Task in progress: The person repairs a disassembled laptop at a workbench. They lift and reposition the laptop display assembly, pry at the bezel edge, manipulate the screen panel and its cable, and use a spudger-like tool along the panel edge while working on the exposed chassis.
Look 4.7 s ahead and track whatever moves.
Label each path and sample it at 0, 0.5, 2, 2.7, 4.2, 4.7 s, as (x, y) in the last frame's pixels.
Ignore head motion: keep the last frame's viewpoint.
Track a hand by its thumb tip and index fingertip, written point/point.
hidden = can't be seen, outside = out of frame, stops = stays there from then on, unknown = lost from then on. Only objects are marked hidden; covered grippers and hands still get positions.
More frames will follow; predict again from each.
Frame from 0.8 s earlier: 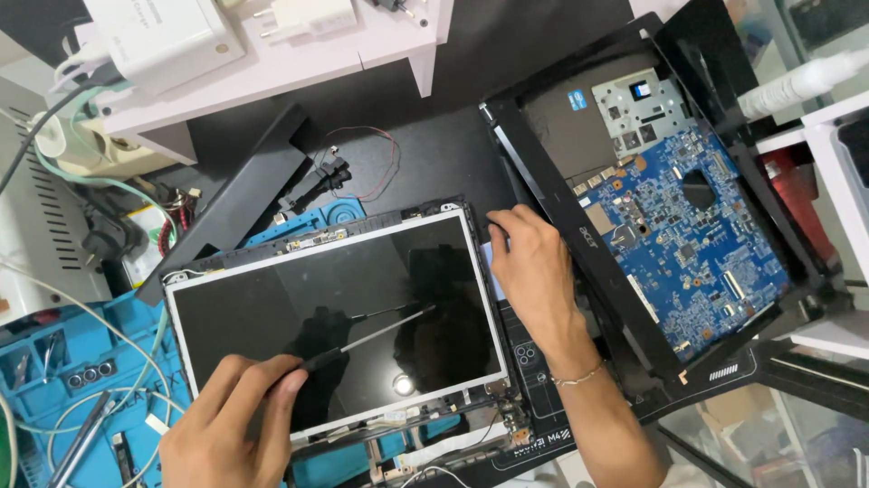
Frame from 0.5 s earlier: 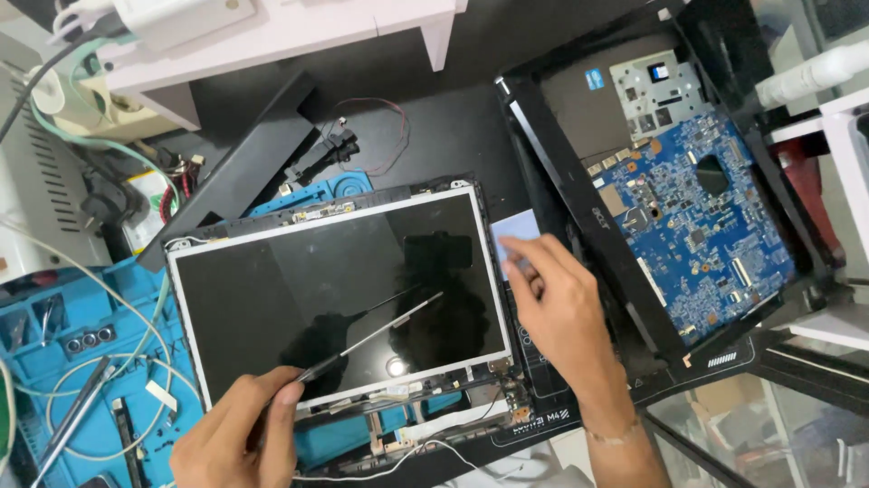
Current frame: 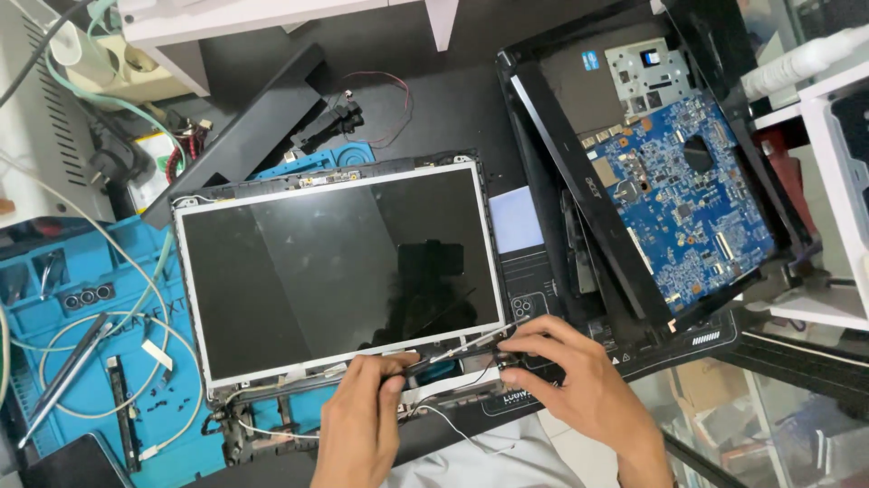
black-handled screwdriver: (434, 358) (439, 353) (383, 209) (379, 130) hidden hidden
metal display hinge bracket: (501, 291) (501, 291) (494, 273) (485, 265) stops
thin white antenna wire: (445, 420) (445, 420) (353, 267) (390, 306) stops
left hand: (391, 373)/(394, 369) (400, 368)/(409, 366) (356, 236)/(348, 212) (380, 172)/(393, 125) (486, 116)/(476, 114) (462, 124)/(450, 124)
right hand: (508, 374)/(506, 343) (537, 368)/(533, 349) (503, 305)/(497, 274) (489, 303)/(485, 275) (493, 291)/(496, 270) (489, 292)/(492, 271)

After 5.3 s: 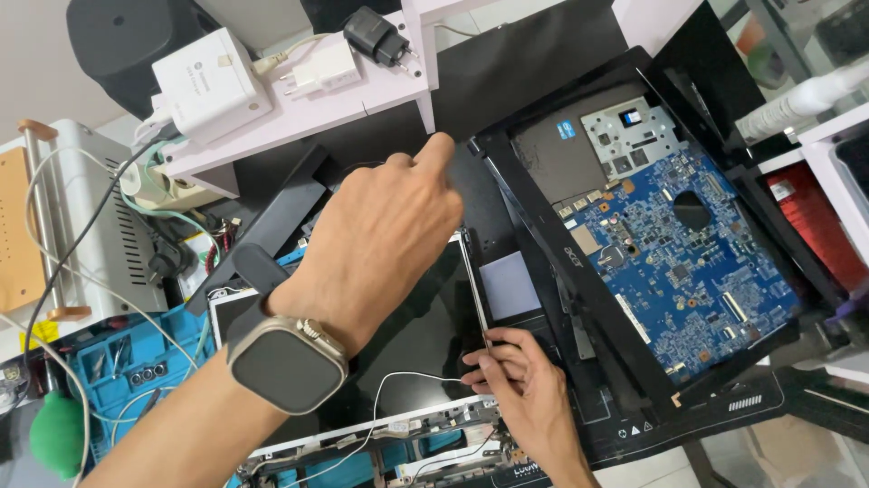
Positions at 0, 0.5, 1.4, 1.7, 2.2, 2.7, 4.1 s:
black-handled screwdriver: hidden hidden (364, 241) (333, 254) (354, 243) (442, 217) (307, 334)
metal display hinge bracket: (483, 328) (483, 327) (485, 325) (485, 326) (489, 329) (492, 335) (554, 369)
left hand: (422, 212)/(413, 211) (410, 214)/(402, 206) (343, 268)/(343, 239) (325, 270)/(309, 260) (350, 288)/(337, 273) (428, 248)/(422, 237) (282, 354)/(280, 347)
right hand: (485, 357)/(486, 337) (487, 359)/(486, 336) (494, 354)/(491, 335) (495, 355)/(492, 338) (499, 360)/(497, 342) (507, 366)/(504, 348) (563, 403)/(568, 383)

